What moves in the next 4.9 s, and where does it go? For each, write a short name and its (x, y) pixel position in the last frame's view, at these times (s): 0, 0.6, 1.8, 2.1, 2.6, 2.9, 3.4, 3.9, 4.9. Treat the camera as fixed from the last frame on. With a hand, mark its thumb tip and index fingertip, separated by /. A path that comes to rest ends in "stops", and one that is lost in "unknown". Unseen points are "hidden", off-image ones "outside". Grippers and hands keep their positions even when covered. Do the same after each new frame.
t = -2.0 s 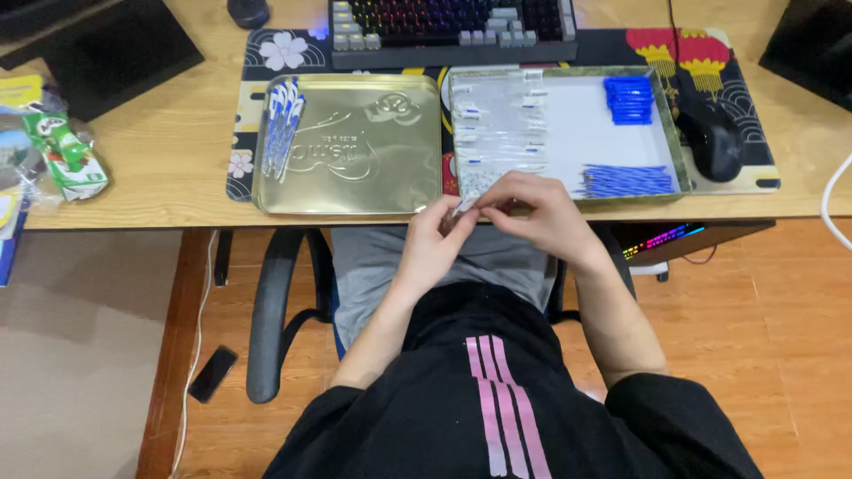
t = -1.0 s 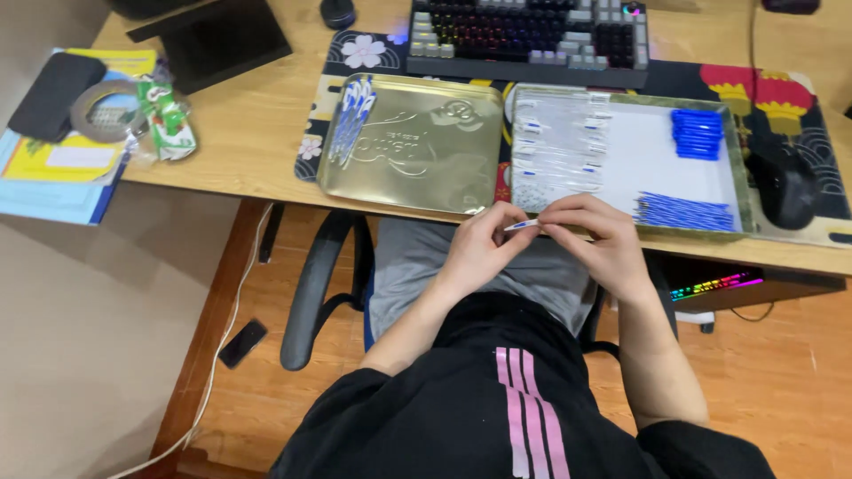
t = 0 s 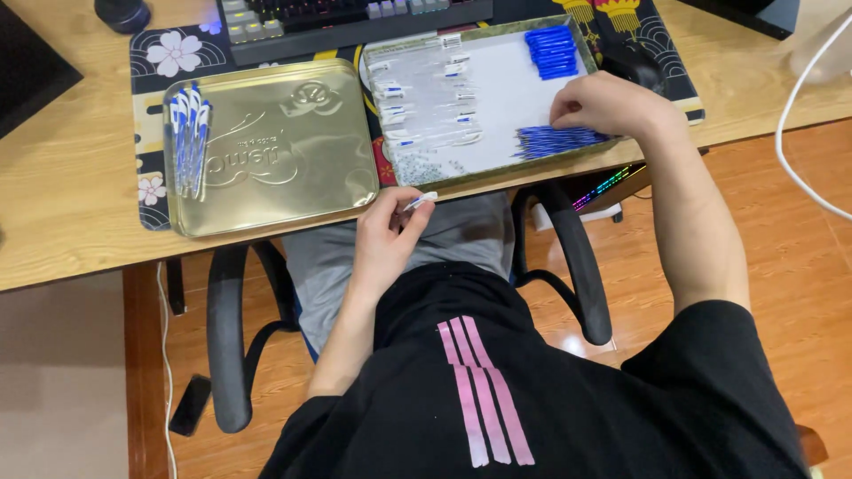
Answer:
clear pen barrel with white and blue clip: (413, 205) (401, 193) (404, 216) (408, 213) (406, 212) (410, 212) (408, 205) (409, 176) (418, 174)
thin blue ink refill: hidden (563, 129) (471, 176) (444, 193) hidden hidden hidden hidden hidden
blue pen plunger: hidden hidden hidden hidden hidden (551, 82) (520, 97) (457, 141) (441, 160)
left hand: (429, 205)/(422, 204) (409, 196)/(413, 175) (429, 208)/(428, 194) (433, 208)/(429, 196) (431, 205)/(427, 201) (434, 205)/(432, 202) (433, 195)/(437, 189) (426, 175)/(428, 152) (434, 170)/(431, 155)
right hand: (557, 125)/(558, 132) (559, 126)/(560, 129) (476, 176)/(467, 179) (459, 204)/(443, 184) (559, 78)/(566, 89) (554, 85)/(551, 79) (522, 89)/(510, 86) (464, 133)/(472, 122) (447, 160)/(441, 154)

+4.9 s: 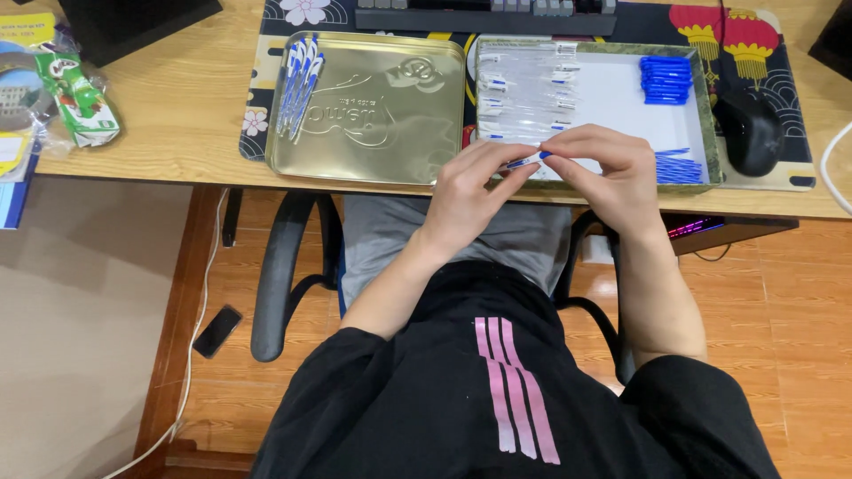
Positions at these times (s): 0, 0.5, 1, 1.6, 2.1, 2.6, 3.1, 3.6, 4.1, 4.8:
clear pen barrel with white and blue clip: (516, 164) (499, 170) (512, 137) (530, 168) (286, 60) hidden hidden hidden hidden hidden
blue pen plunger: (545, 156) (541, 161) (556, 121) hidden hidden hidden hidden hidden hidden hidden
clear pen barrel with white and blue clip: hidden hidden hidden hidden hidden (545, 146) (545, 145) (569, 114) (539, 119) (524, 136)
left hand: (535, 163)/(539, 147) (536, 170)/(536, 153) (501, 146)/(509, 130) (519, 174)/(536, 155) (289, 69)/(282, 55) (344, 75)/(334, 60) (445, 101)/(445, 84) (568, 117)/(569, 107) (528, 127)/(530, 118) (527, 140)/(526, 129)
right hand: (548, 158)/(544, 150) (540, 165)/(539, 159) (607, 133)/(584, 133) (585, 183)/(597, 94) (721, 122)/(713, 85) (593, 142)/(585, 141) (573, 151)/(570, 145) (590, 113)/(588, 108) (549, 169)/(556, 175) (571, 133)/(571, 131)

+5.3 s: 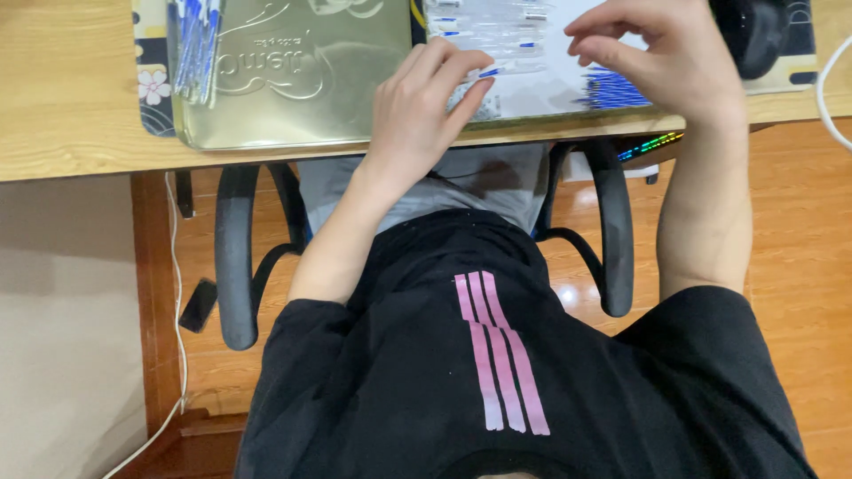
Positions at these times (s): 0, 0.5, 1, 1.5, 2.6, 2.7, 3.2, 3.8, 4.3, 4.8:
clear pen barrel with white and blue clip: (482, 75) (491, 66) (499, 87) (459, 75) (457, 56) (442, 55) (443, 56) (443, 73) (449, 101) (471, 116)
thin blue ink refill: hidden (641, 78) (555, 94) (591, 19) hidden hidden hidden hidden hidden hidden
blue pen plunger: hidden hidden hidden hidden hidden hidden outside outside (510, 80) (530, 84)
left hand: (486, 76)/(485, 65) (497, 74)/(495, 62) (519, 102)/(514, 75) (474, 82)/(474, 64) (467, 63)/(472, 50) (459, 56)/(459, 49) (460, 56)/(461, 41) (466, 69)/(460, 63) (489, 101)/(471, 89) (497, 106)/(512, 86)
right hand: (573, 41)/(570, 33) (636, 75)/(635, 76) (569, 98)/(567, 94) outside (563, 5)/(559, 5) outside (648, 4)/outside outside (520, 84)/(526, 66) (544, 77)/(551, 62)

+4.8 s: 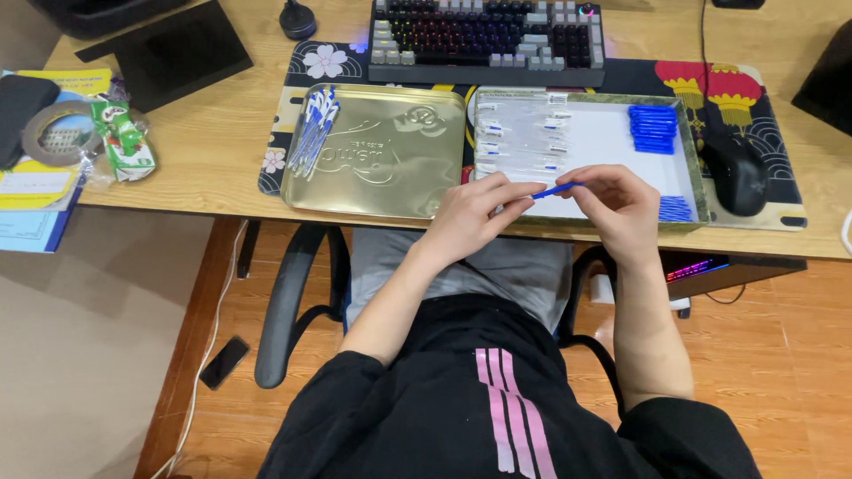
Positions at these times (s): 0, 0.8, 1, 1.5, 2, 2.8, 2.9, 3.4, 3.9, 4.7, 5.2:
clear pen barrel with white and blue clip: (509, 204) (504, 202) (511, 212) (482, 207) (466, 211) (452, 212) (446, 221) (441, 199) (436, 209) (448, 204) (455, 195)
blue pen plunger: (555, 190) (541, 194) (538, 204) (501, 181) hidden hidden hidden (404, 159) hidden hidden (450, 149)
black computer mouse: (736, 173) (736, 173) (736, 173) (736, 173) (731, 145) stops
left hand: (529, 201)/(541, 189) (524, 201)/(526, 193) (532, 212)/(534, 198) (504, 200)/(509, 162) (467, 175)/(472, 169) (439, 167)/(456, 158) (435, 162)/(452, 164) (420, 169)/(427, 156) (421, 170)/(431, 194) (429, 161)/(443, 202) (456, 176)/(473, 175)
right hand: (566, 187)/(572, 177) (550, 198)/(550, 188) (553, 210)/(552, 205) (704, 122)/(685, 128) (714, 153)/(746, 123) (716, 149)/(754, 135) (715, 151)/(754, 130) (714, 149)/(744, 127) (718, 147)/(753, 128) (716, 148)/(745, 126) (715, 149)/(744, 127)

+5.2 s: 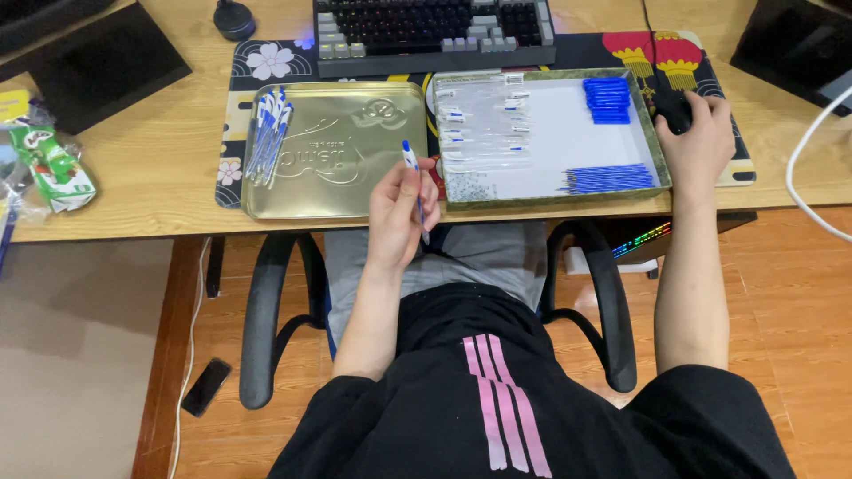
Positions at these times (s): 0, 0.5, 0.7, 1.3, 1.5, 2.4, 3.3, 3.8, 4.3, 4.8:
clear pen barrel with white and blue clip: (417, 192) (406, 208) (406, 206) (326, 109) (286, 101) (292, 108) (286, 135) stops
blue pen plunger: (406, 145) (382, 117) (373, 107) (348, 78) (298, 82) hidden (302, 95) stops
black computer mouse: (675, 112) (672, 113) (673, 114) (672, 114) (669, 114) (674, 114) (671, 113) (677, 107) (674, 107) (686, 132)
left hand: (415, 172)/(433, 169) (406, 185)/(416, 228) (406, 185)/(418, 222) (337, 104)/(336, 94) (286, 102)/(282, 106) (309, 120)/(307, 128) (478, 169)/(476, 163) (455, 158)/(469, 164) (476, 155)/(466, 158) (474, 163)/(467, 167)
right hand: (662, 118)/(687, 94) (661, 119)/(685, 96) (662, 119)/(683, 96) (660, 119)/(684, 95) (658, 119)/(683, 96) (661, 119)/(685, 96) (657, 119)/(676, 96) (671, 107)/(685, 89) (664, 88)/(667, 79) (544, 129)/(542, 124)

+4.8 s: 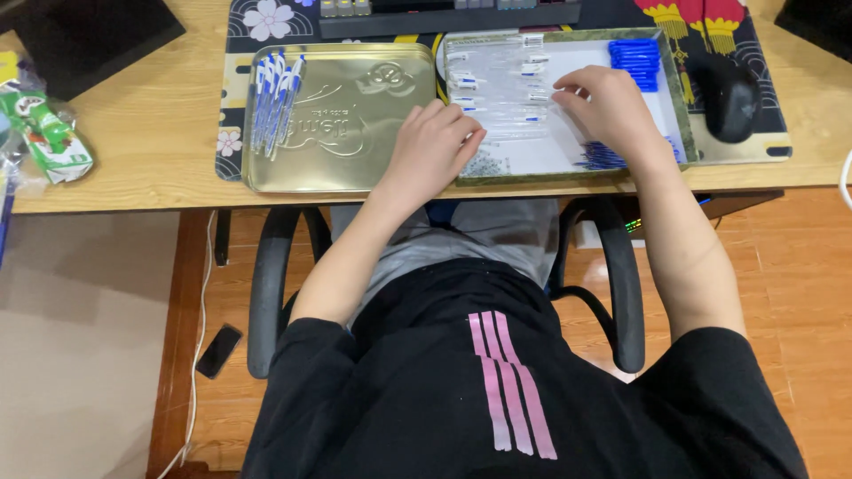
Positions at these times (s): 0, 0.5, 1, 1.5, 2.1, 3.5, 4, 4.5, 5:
clear pen barrel with white and blue clip: (487, 134) (495, 132) (411, 120) (434, 130) (455, 144) (457, 133) (467, 144) (478, 146) (454, 137)
small metal spring: hidden hidden hidden hidden hidden (514, 113) (511, 123) (506, 134) hidden
left hand: (481, 133)/(473, 138) (498, 129)/(493, 146) (428, 115)/(459, 110) (453, 135)/(466, 142) (464, 152)/(467, 139) (472, 142)/(465, 125) (479, 148)/(471, 137) (484, 151)/(478, 147) (468, 140)/(467, 134)
right hand: (559, 95)/(557, 90) (559, 80)/(556, 80) (508, 159)/(501, 153) (487, 154)/(484, 146) (494, 149)/(500, 146) (519, 112)/(519, 105) (514, 123)/(515, 114) (515, 130)/(514, 126) (594, 142)/(605, 140)

